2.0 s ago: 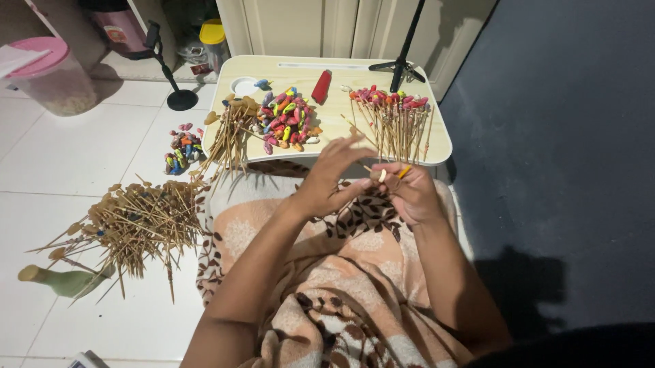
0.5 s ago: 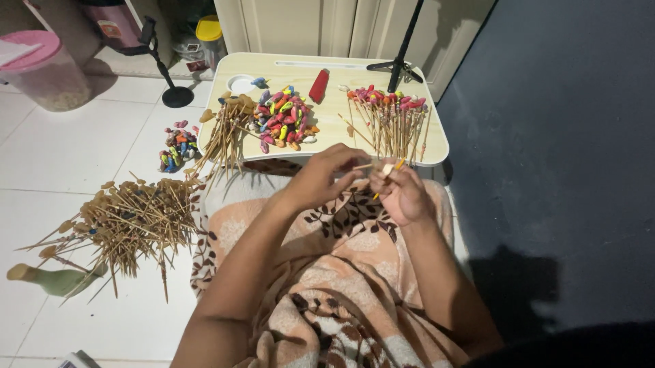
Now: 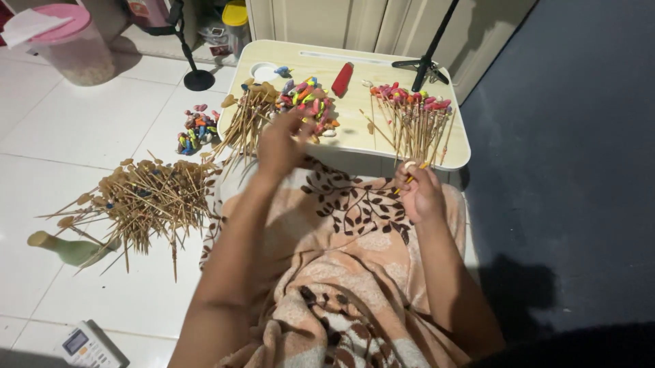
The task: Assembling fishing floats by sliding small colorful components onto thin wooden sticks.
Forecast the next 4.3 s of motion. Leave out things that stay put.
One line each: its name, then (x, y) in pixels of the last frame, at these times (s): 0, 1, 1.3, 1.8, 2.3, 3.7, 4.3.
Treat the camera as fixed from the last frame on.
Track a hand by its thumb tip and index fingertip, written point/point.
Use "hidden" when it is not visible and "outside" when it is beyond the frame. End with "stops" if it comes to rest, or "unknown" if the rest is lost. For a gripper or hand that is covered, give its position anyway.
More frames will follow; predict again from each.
thin yellow pencil-like tool: (411, 178) (405, 178) (404, 180) (407, 191) (416, 179) hidden hidden
small white float piece: (409, 166) (386, 173) (384, 173) (385, 181) (394, 159) hidden hidden
left hand: (314, 126)/(305, 124) (387, 187)/(382, 172) (384, 181)/(379, 172) (385, 179)/(380, 176) (391, 169)/(391, 157) (385, 163)/(389, 161) (379, 172)/(381, 165)
right hand: (409, 166)/(413, 166) (386, 178)/(391, 172) (387, 178)/(387, 172) (391, 180)/(387, 186) (398, 168)/(391, 166) (389, 169)/(393, 162) (386, 174)/(385, 157)

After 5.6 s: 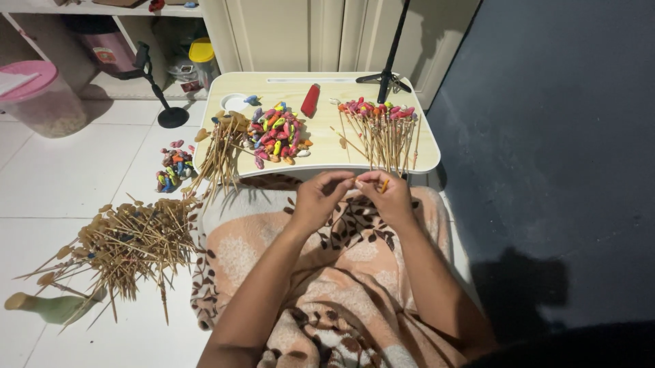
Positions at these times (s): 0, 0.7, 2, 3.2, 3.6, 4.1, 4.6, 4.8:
thin yellow pencil-like tool: (384, 186) (387, 185) (384, 185) (377, 187) (381, 185) (380, 180) (376, 176) (379, 173)
small orange float body: hidden (361, 178) (358, 173) (351, 181) (351, 181) (351, 176) (346, 172) (350, 169)
right hand: (356, 185)/(359, 178) (365, 177)/(363, 172) (363, 175)/(362, 168) (356, 184)/(355, 179) (357, 182)/(358, 177) (358, 177)/(357, 170) (355, 172)/(355, 164) (358, 170)/(357, 164)

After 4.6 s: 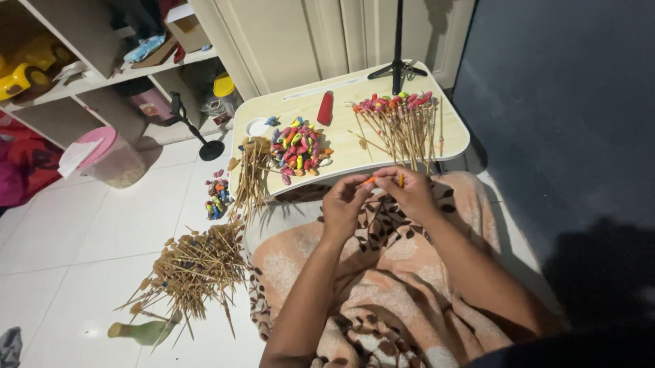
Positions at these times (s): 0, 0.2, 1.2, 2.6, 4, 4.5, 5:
thin yellow pencil-like tool: (400, 181) (403, 177) (422, 168) hidden (427, 149) (428, 153) (425, 147)
small orange float body: (369, 181) (372, 178) (373, 142) (336, 166) stops
left hand: (373, 188)/(366, 178) (374, 187)/(368, 177) (376, 148)/(374, 141) (330, 202)/(331, 192) (329, 208)/(330, 193) stops
right hand: (377, 180)/(377, 172) (381, 178)/(379, 171) (400, 162)/(398, 153) (418, 164)/(419, 159) (422, 154)/(427, 155) stops

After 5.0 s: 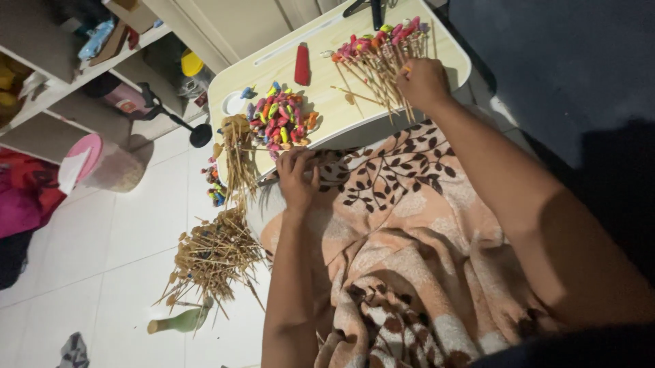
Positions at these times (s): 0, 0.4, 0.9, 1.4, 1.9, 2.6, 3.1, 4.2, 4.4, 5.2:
thin yellow pencil-like tool: (405, 70) (403, 70) (408, 68) (422, 58) (440, 111) (371, 138) (381, 135) (372, 136) (368, 136) (365, 132)
wooden stick with red float: hidden hidden hidden (397, 47) (405, 133) (380, 72) (389, 66) (380, 57) (385, 71) (402, 71)
left hand: (316, 168)/(312, 153) (318, 167)/(315, 152) (318, 168)/(314, 152) (316, 164)/(313, 150) (343, 133)/(351, 117) (351, 139)/(346, 122) (356, 143)/(347, 124) (360, 143)/(350, 126) (360, 144)/(351, 127) (351, 139)/(343, 119)
right hand: (401, 77)/(406, 78) (404, 76)/(408, 60) (404, 71)/(412, 71) (412, 62)/(407, 61) (418, 131)/(409, 120) (367, 137)/(360, 126) (369, 134)/(369, 129) (375, 133)/(369, 132) (377, 133)/(369, 132) (366, 133)/(362, 127)

